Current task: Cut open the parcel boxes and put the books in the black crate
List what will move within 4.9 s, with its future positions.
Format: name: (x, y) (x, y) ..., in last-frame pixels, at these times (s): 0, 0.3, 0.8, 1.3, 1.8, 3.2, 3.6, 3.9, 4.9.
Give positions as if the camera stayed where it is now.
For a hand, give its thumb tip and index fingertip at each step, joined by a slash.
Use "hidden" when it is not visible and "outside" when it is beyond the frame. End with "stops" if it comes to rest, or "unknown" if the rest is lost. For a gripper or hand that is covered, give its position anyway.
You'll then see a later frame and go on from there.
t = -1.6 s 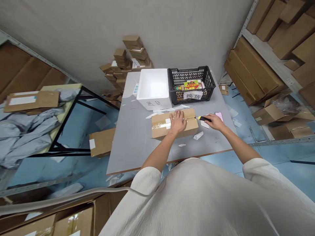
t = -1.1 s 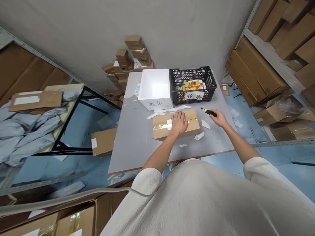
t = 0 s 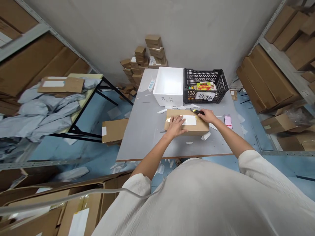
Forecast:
brown cardboard parcel box with white label: (187, 123) (186, 119) (190, 118) (188, 118) (186, 119) (179, 120) stops
black and yellow utility knife: (198, 112) (202, 114) (202, 117) (201, 116) (204, 106) (209, 117) (208, 118) (208, 119) (210, 122)
left hand: (186, 131)/(186, 120) (181, 125)/(178, 117) (184, 120)/(183, 115) (194, 122)/(185, 112) (194, 131)/(193, 115) (189, 130)/(189, 119) (189, 131)/(189, 120) (189, 131)/(189, 120) (188, 120)/(189, 110)
right hand: (199, 114)/(198, 113) (202, 116)/(203, 115) (202, 119)/(202, 118) (197, 118)/(199, 118) (201, 108)/(202, 108) (208, 118)/(210, 118) (209, 117)/(207, 117) (209, 119)/(207, 120) (209, 124)/(207, 122)

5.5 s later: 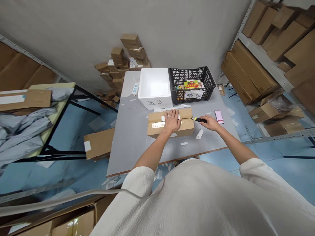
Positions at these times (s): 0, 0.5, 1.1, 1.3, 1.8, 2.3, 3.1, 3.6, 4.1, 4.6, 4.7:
brown cardboard parcel box with white label: (171, 123) (170, 122) (170, 124) (170, 124) (170, 123) (171, 123) (177, 128) (177, 125) stops
black and yellow utility knife: (200, 120) (209, 114) (212, 128) (212, 129) (211, 129) (212, 133) stops
left hand: (180, 119)/(179, 110) (180, 120)/(179, 110) (178, 123)/(177, 116) (177, 123)/(177, 116) (175, 123)/(176, 116) (166, 123)/(170, 118) (166, 130)/(153, 120) (165, 131)/(161, 127) (166, 131)/(160, 128) (160, 144)/(160, 145) (160, 146)/(160, 148)
right hand: (200, 122)/(198, 119) (209, 117)/(208, 113) (211, 131)/(213, 129) (211, 133)/(213, 131) (209, 130)/(210, 128) (187, 122)/(189, 114) (196, 125)/(197, 118) (190, 113)/(191, 106) (190, 114)/(189, 107) stops

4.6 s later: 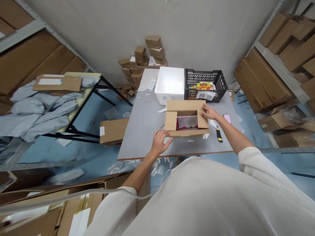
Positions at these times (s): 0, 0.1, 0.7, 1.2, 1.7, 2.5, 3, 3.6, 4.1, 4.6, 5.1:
brown cardboard parcel box with white label: (187, 120) (187, 120) (187, 121) (186, 121) (187, 122) (186, 123) (186, 124) (187, 125) (182, 121) (169, 113) (169, 113)
pink children's book: (187, 123) (187, 123) (187, 123) (187, 123) (187, 123) (181, 122) (182, 123) (184, 123) (178, 119) (180, 102) (212, 112)
translucent white wrapping sheet: (188, 121) (188, 121) (188, 121) (188, 121) (188, 121) (185, 122) (192, 123) (192, 121) (183, 116) (184, 97) (209, 113)
left hand: (171, 136)/(170, 137) (170, 138)/(170, 140) (173, 140)/(181, 132) (169, 137)/(162, 125) (169, 139)/(162, 126) (172, 140)/(168, 134) (172, 141)/(169, 135) (176, 146)/(175, 135) (173, 142)/(170, 133) (169, 132)/(163, 125) (167, 134)/(162, 127)
right hand: (200, 114)/(200, 108) (199, 114)/(200, 108) (196, 117)/(200, 106) (197, 116)/(201, 106) (216, 115)/(217, 111) (190, 121)/(189, 121) (184, 122)/(183, 121) (185, 122)/(186, 122) (187, 116)/(185, 115) (198, 100)/(196, 100) (219, 111)/(219, 111)

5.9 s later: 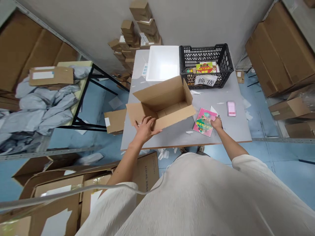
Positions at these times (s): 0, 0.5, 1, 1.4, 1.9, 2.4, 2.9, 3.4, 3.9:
brown cardboard parcel box with white label: (163, 106) (158, 103) (161, 101) (161, 91) stops
translucent white wrapping sheet: (204, 118) (198, 116) stops
left hand: (161, 129)/(157, 119) (152, 122)/(131, 113) unknown
right hand: (210, 120)/(212, 117) (191, 108)/(192, 96) (188, 107)/(187, 100) (188, 103)/(188, 95) (187, 102)/(192, 92) (195, 105)/(199, 96) (205, 115)/(206, 110) (204, 127)/(203, 123) (206, 132)/(206, 127)

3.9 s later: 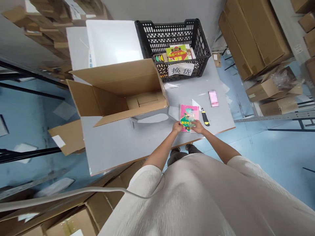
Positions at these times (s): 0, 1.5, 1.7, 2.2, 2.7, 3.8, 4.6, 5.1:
pink children's book: (189, 119) (177, 125) (177, 125) (177, 125) (177, 125) (178, 123) (179, 121) (180, 121)
translucent white wrapping sheet: (181, 114) (173, 106) (167, 115) (120, 95) (129, 87) (130, 97) stops
left hand: (184, 125)/(183, 125) (173, 122)/(169, 113) (168, 114)/(162, 107) (75, 85)/(75, 87) (109, 99)/(99, 86) (176, 123)/(180, 120) (177, 133)/(176, 129) (176, 129)/(177, 122)
right hand: (192, 128)/(191, 123) (185, 109)/(179, 111) (165, 110)/(158, 110) (149, 120)/(154, 116) (149, 93)/(149, 92) (188, 110)/(184, 110) (187, 127)/(186, 123) (188, 121)/(186, 118)

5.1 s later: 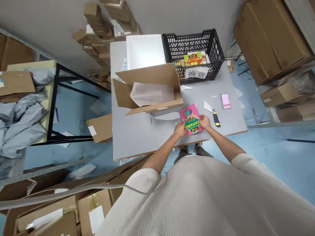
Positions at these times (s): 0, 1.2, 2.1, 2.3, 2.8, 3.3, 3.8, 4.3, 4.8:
pink children's book: (191, 120) (199, 118) (199, 118) (198, 120) (208, 116) (198, 116) (200, 121) (207, 111) (203, 81)
left hand: (188, 126)/(189, 121) (190, 120)/(189, 122) (195, 117)/(194, 117) (191, 118)/(190, 116) (196, 119)/(195, 115) (195, 117)/(195, 117) (189, 119)/(190, 120) (197, 113)/(197, 114) (201, 97)/(197, 96)

